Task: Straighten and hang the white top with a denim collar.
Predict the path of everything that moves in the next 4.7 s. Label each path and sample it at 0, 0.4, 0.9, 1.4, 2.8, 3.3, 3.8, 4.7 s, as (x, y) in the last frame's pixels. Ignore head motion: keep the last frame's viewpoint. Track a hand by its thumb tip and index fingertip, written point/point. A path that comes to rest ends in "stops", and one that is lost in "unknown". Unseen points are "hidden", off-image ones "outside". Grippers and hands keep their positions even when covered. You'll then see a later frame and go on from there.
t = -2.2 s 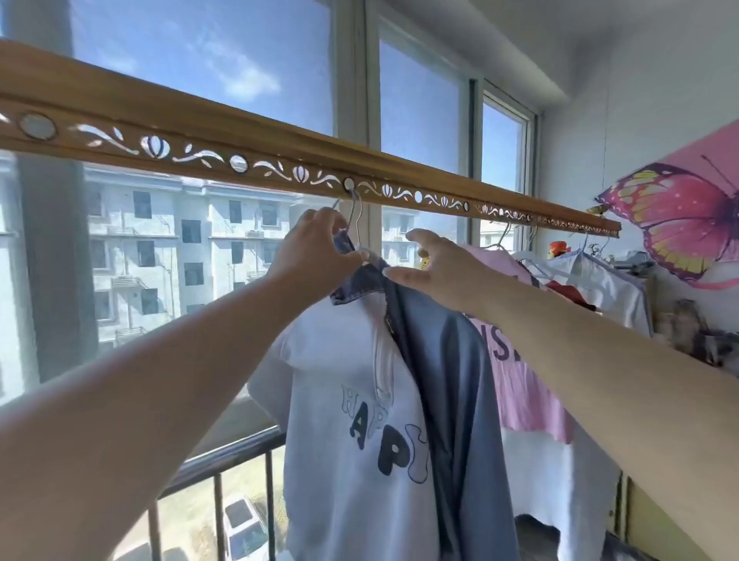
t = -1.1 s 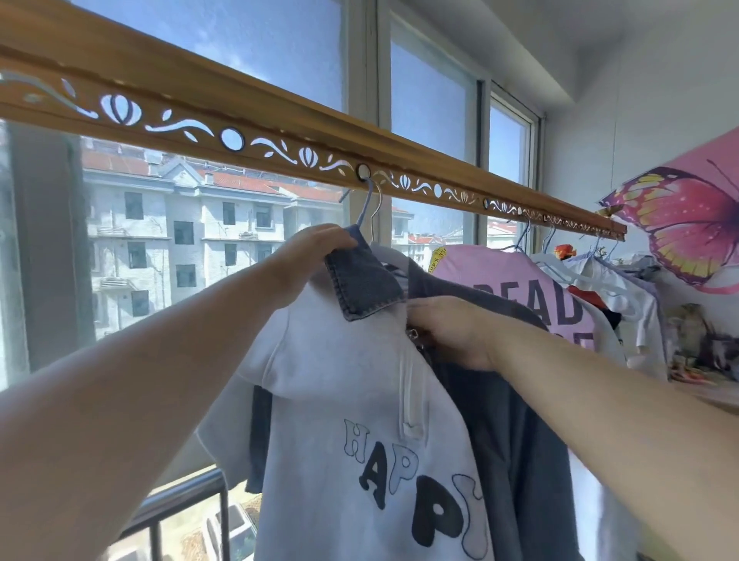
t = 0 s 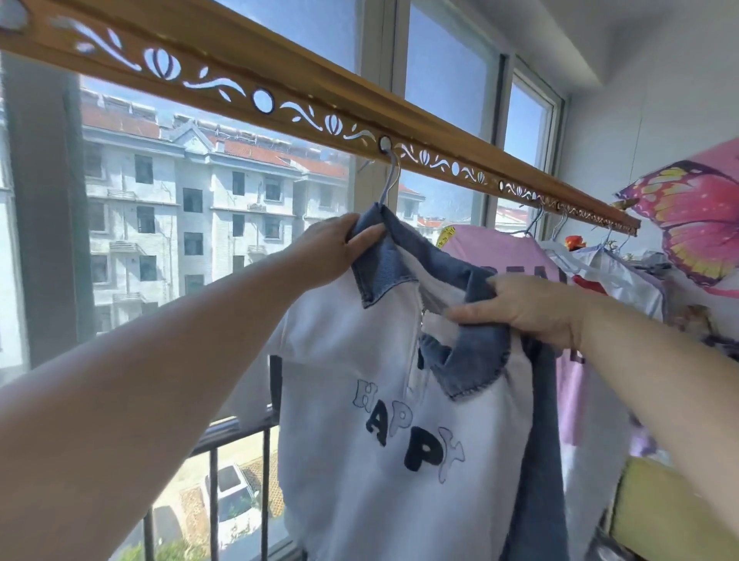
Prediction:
white top with denim collar on hanger: (398, 411) (421, 420) (391, 406) (364, 404) (357, 401) (378, 386) (369, 402) (385, 409)
gray T-shirt on hanger: (540, 457) (540, 457) (540, 457) (540, 457) (540, 457) (476, 314) (465, 341) (488, 382)
left hand: (383, 227)/(367, 240) (377, 234)/(357, 251) (360, 225)/(360, 242) (341, 222)/(353, 235) (355, 215)/(348, 224) (370, 214)/(379, 214) (356, 219)/(367, 193) (350, 222)/(365, 200)
right hand: (450, 313)/(439, 318) (534, 405)/(501, 384) (486, 286)/(469, 291) (436, 277)/(427, 287) (467, 270)/(440, 274) (392, 258)/(393, 260) (403, 240)/(417, 248) (437, 256)/(459, 255)

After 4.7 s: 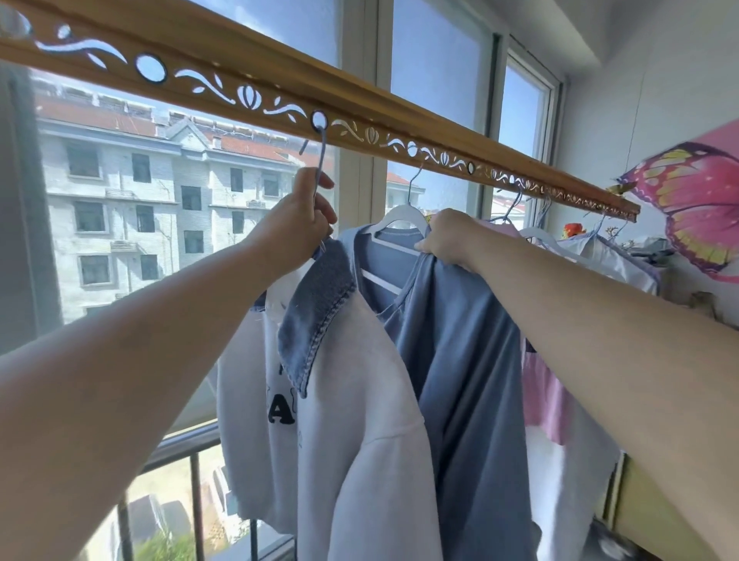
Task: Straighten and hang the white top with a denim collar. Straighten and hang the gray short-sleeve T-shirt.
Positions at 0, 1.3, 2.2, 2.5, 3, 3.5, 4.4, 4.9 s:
white top with denim collar on hanger: (329, 428) (472, 436) stops
gray T-shirt on hanger: (462, 387) (512, 399) (579, 397) (527, 384) (502, 403) (511, 376) (516, 384) (503, 390)
left hand: (314, 208)/(331, 184) (487, 265)/(459, 258) (512, 218)/(511, 227) (492, 237)/(492, 241) (486, 240)/(476, 245) (409, 237)/(407, 224) (408, 222)/(400, 203) (419, 222)/(415, 205)
right hand: (416, 245)/(438, 243) (531, 314)/(524, 278) (603, 273)/(582, 261) (623, 279)/(607, 271) (500, 271)/(514, 267) (555, 253)/(538, 251) (523, 249)/(519, 227) (496, 274)/(507, 281)

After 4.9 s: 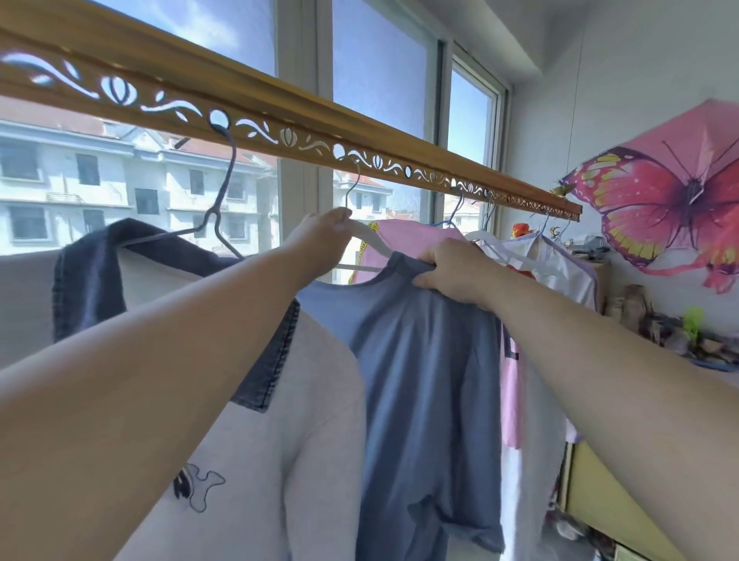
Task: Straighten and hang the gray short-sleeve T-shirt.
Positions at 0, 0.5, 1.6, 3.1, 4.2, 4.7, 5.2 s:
gray T-shirt on hanger: (421, 399) (464, 407) (460, 429) (566, 477) (483, 420) (481, 421) (434, 403)
left hand: (334, 231)/(333, 212) (412, 188)/(377, 187) (417, 248)/(399, 260) (402, 330)/(399, 318) (322, 276)/(326, 272) (371, 254)/(360, 267) (320, 229)/(323, 233)
right hand: (411, 282)/(422, 289) (457, 281)/(451, 286) (450, 314)/(451, 324) (574, 322)/(581, 308) (513, 288)/(525, 279) (470, 282)/(484, 276) (417, 276)/(428, 271)

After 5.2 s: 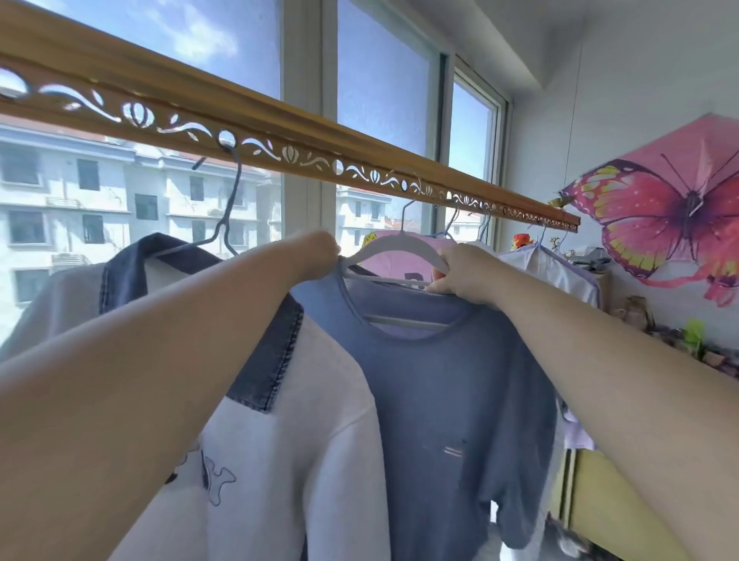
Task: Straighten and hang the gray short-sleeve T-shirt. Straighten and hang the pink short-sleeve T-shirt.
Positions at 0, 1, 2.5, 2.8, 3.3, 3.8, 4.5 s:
gray T-shirt on hanger: (439, 416) (411, 399) (430, 425) (420, 430) (457, 392) stops
pink T-shirt on hanger: (404, 257) (404, 257) (404, 257) (404, 257) (404, 257) (404, 257) (527, 323)
left hand: (326, 239)/(328, 243) (314, 251)/(311, 240) (314, 261)/(340, 221) (316, 259)/(324, 224) (408, 241)/(414, 230) (481, 245)/(482, 246) (464, 245)/(453, 238)
right hand: (424, 287)/(435, 283) (370, 275)/(371, 267) (447, 267)/(438, 270) (428, 256)/(425, 259) (500, 260)/(491, 280) (542, 284)/(527, 283) (489, 260)/(489, 266)

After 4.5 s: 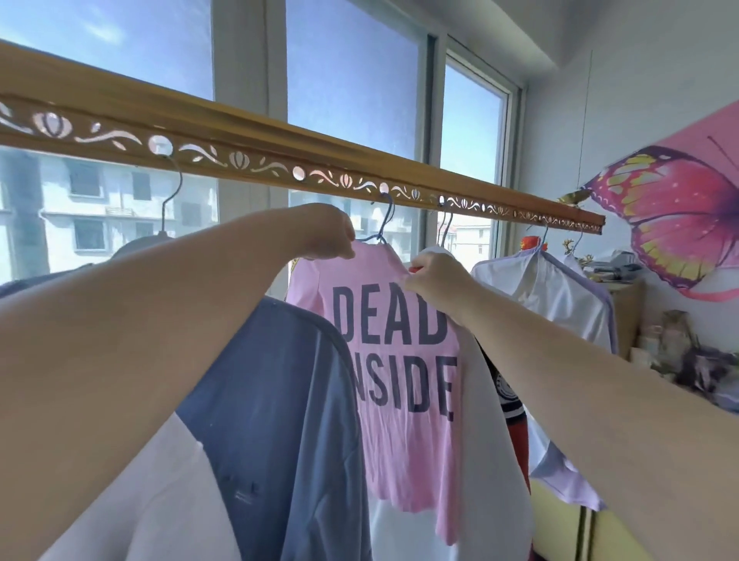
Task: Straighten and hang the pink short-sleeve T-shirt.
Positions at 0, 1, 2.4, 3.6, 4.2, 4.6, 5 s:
pink T-shirt on hanger: (393, 370) (338, 350) (384, 372) (373, 365) (384, 347) (390, 357) (392, 366)
left hand: (354, 251)/(352, 241) (358, 229)/(356, 229) (392, 248)/(382, 249) (375, 239)/(375, 248) (377, 209)/(393, 214) (310, 260)/(331, 228) (306, 259)/(305, 262)
right hand: (399, 271)/(409, 277) (373, 272)/(369, 275) (389, 253)/(406, 261) (396, 259)/(403, 253) (414, 240)/(413, 258) (434, 243)/(439, 256) (425, 248)/(432, 257)

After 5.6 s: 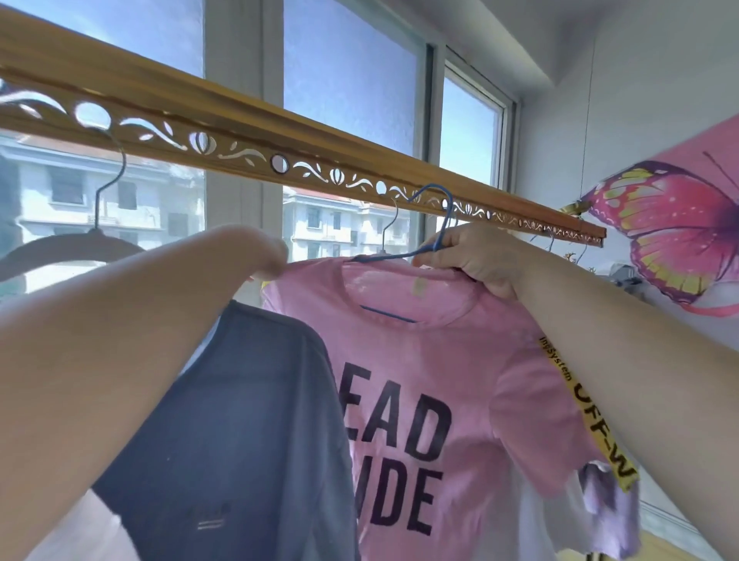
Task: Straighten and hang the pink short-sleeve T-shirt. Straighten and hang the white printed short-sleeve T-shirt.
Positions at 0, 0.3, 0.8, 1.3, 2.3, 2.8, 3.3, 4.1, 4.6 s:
pink T-shirt on hanger: (421, 405) (403, 401) (346, 379) (346, 361) (435, 376) (461, 389) (462, 402) stops
white printed T-shirt on hanger: (525, 515) (525, 515) (525, 515) (525, 515) (525, 515) (525, 515) (514, 423) (503, 399) (602, 443)
left hand: (266, 264)/(270, 272) (249, 273)/(252, 279) (193, 275)/(190, 262) (229, 246)/(228, 246) (290, 258)/(290, 253) (296, 253)/(286, 265) (294, 210)/(292, 223) (322, 287)/(350, 286) (489, 285)/(476, 294)
right hand: (414, 266)/(415, 261) (389, 258)/(391, 256) (300, 226)/(300, 252) (300, 220)/(297, 236) (475, 335)/(451, 304) (498, 316)/(459, 309) (442, 296)/(429, 281) (475, 270)/(483, 278) (527, 305)/(532, 313)

